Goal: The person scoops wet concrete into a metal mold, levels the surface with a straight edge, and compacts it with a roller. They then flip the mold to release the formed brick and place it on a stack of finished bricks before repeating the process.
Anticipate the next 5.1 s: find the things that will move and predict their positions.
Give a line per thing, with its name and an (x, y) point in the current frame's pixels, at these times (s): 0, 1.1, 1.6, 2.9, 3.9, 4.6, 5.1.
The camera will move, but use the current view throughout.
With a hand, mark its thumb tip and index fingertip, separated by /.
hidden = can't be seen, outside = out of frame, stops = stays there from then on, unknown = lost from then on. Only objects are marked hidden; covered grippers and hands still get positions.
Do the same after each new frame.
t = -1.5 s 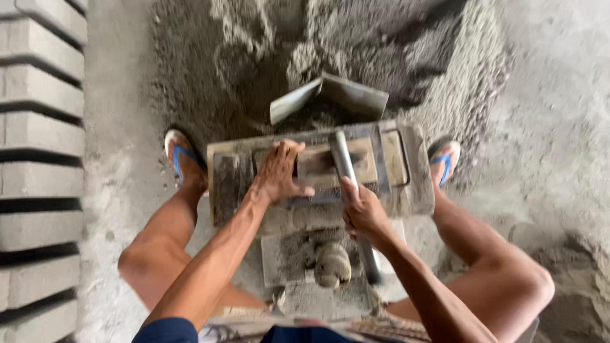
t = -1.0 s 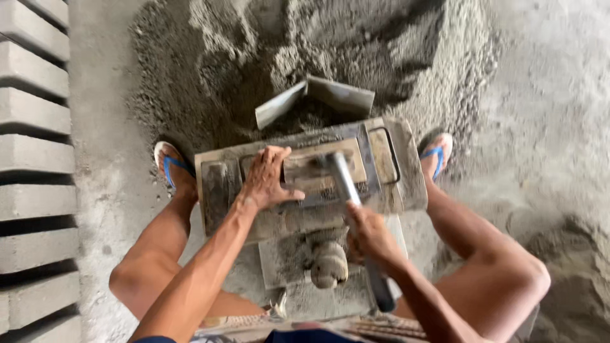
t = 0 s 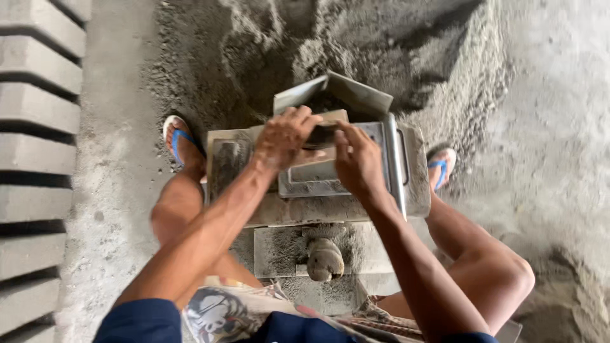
wooden tamper block with handle: (315, 135) hidden hidden hidden hidden hidden (198, 251)
flat metal scraper: hidden hidden hidden hidden (452, 325) (563, 235) (376, 183)
left hand: (317, 159)/(313, 129) (176, 144)/(173, 129) (326, 159)/(337, 142) (564, 325)/(549, 315) (569, 319)/(551, 309) (448, 159)/(452, 141) (309, 159)/(308, 137)
right hand: (335, 136)/(332, 126) (200, 167)/(200, 150) (345, 150)/(361, 131) (480, 316)/(483, 319) (445, 318)/(440, 329) (542, 250)/(553, 254) (372, 201)/(383, 203)

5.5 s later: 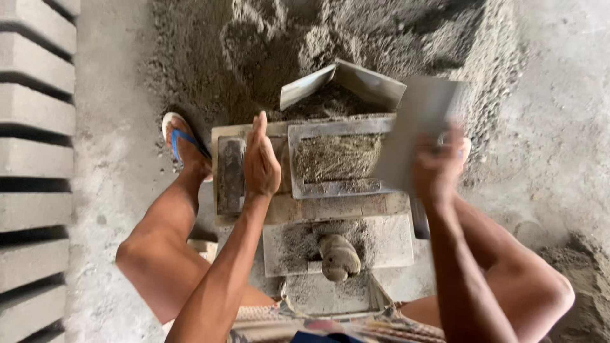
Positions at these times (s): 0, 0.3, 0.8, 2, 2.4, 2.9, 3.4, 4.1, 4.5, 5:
flat metal scraper: (419, 135) (342, 165) (387, 148) (328, 159) (385, 156) (416, 106) (407, 138) (385, 119) (370, 147) (320, 161)
left hand: (269, 142)/(270, 116) (300, 142)/(299, 119) (314, 145)/(311, 122) (242, 153)/(242, 125) (313, 150)/(311, 126) (316, 148)/(314, 124) (313, 148)/(313, 124) (314, 148)/(315, 125) (316, 150)/(314, 126) (311, 148)/(307, 125)
right hand: (420, 139)/(435, 116) (345, 167)/(370, 135) (398, 151)/(424, 118) (338, 170)/(354, 160) (391, 161)/(418, 135) (419, 120)/(430, 110) (405, 144)/(427, 141) (398, 131)/(411, 119) (378, 160)/(395, 153) (326, 178)/(332, 168)

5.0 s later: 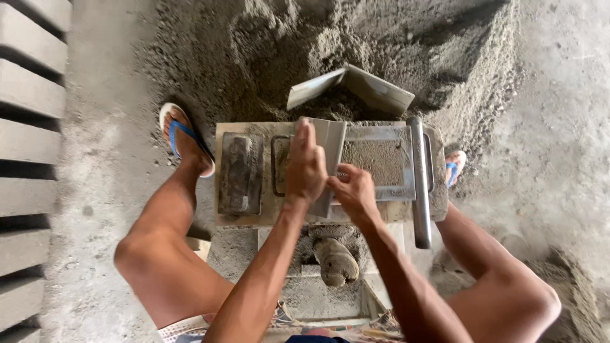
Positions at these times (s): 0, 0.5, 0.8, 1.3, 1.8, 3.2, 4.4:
steel pipe: (419, 181) (419, 181) (419, 181) (419, 181) (419, 181) (427, 184) (402, 202)
metal press plate with handle: (240, 173) (240, 173) (240, 173) (240, 173) (240, 173) (364, 166) (350, 166)
flat metal scraper: (324, 164) (526, 185) outside (513, 312) hidden hidden hidden
left hand: (318, 151)/(315, 128) (497, 143)/(500, 133) outside/(604, 278) (545, 240)/(540, 227) (297, 160)/(295, 153) (381, 184)/(369, 159) (352, 196)/(337, 145)
right hand: (329, 182)/(334, 172) (522, 209)/(531, 201) (597, 321)/outside (526, 278)/(531, 269) (361, 179)/(364, 167) (442, 187)/(429, 191) (386, 175)/(381, 197)

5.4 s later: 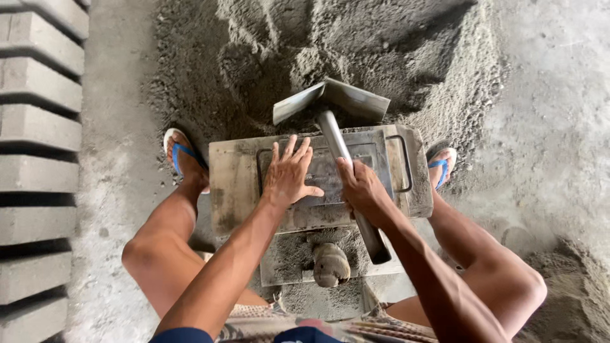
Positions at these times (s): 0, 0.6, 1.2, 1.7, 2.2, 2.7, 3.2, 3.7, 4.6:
steel pipe: (354, 187) (363, 195) (367, 187) (351, 197) (354, 199) (353, 202) (422, 186) (409, 172) (414, 171)
metal press plate with handle: (322, 173) (332, 175) (329, 179) (328, 175) (331, 174) (334, 168) (333, 173) (333, 173) (331, 187)
metal brick mold with two handles: (324, 173) (324, 173) (324, 173) (324, 173) (324, 173) (324, 173) (329, 181) (332, 174) (330, 192)
left hand: (325, 200)/(311, 154) (324, 202)/(312, 156) (327, 200)/(311, 155) (323, 204)/(309, 159) (323, 201)/(309, 158) (323, 202)/(310, 156) (262, 153)/(261, 167) (264, 150)/(264, 165) (290, 133)/(278, 148)
right hand: (343, 163)/(343, 181) (356, 175)/(353, 194) (360, 164)/(359, 188) (343, 183)/(345, 201) (347, 183)/(346, 203) (339, 190)/(344, 211) (411, 169)/(419, 190) (408, 148)/(406, 144) (408, 206)/(400, 205)

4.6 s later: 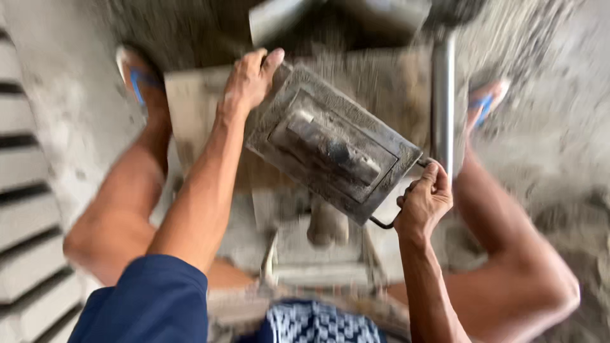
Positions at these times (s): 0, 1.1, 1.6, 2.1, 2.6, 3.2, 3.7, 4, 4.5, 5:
metal press plate with handle: (333, 146) (341, 270) (354, 258) (357, 273) (221, 157) (206, 143) stops
metal brick mold with two handles: (333, 146) (342, 210) (340, 201) stops
fresh concrete brick: hidden (341, 238) (341, 238) (341, 238) (341, 238) (341, 238) (343, 249) (336, 207) hidden hidden
left hand: (277, 64)/(263, 85) (278, 209)/(280, 218) (365, 296)/(351, 252) (365, 294)/(357, 256) (251, 171)/(220, 160) (242, 182)/(243, 178) (272, 216)/(298, 218) (248, 180)/(279, 180) unknown
right hand: (436, 170)/(425, 167) (405, 198)/(401, 203) (403, 295)/(413, 263) (403, 308)/(419, 275) (249, 158)/(233, 118) (390, 174)/(376, 156) (405, 227)/(384, 227) (407, 182)/(381, 189) unknown

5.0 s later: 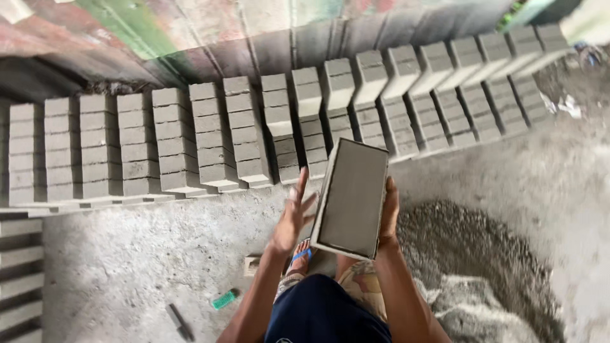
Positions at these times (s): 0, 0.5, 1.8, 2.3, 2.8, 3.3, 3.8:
fresh concrete brick: (353, 198) (295, 120) (284, 137) (291, 145) (265, 118) (265, 118) hidden
black rectangular base plate: hidden hidden (290, 155) (299, 163) (304, 169) (245, 161) outside
left hand: (289, 193)/(305, 173) (249, 118)/(257, 101) (267, 129)/(269, 135) (270, 149)/(277, 157) (272, 162)/(276, 158) (219, 196)/(222, 199) outside
right hand: (389, 180)/(359, 174) (327, 107)/(316, 103) (287, 165)/(284, 164) (306, 151)/(302, 152) (310, 155)/(305, 159) (241, 138)/(235, 123) outside

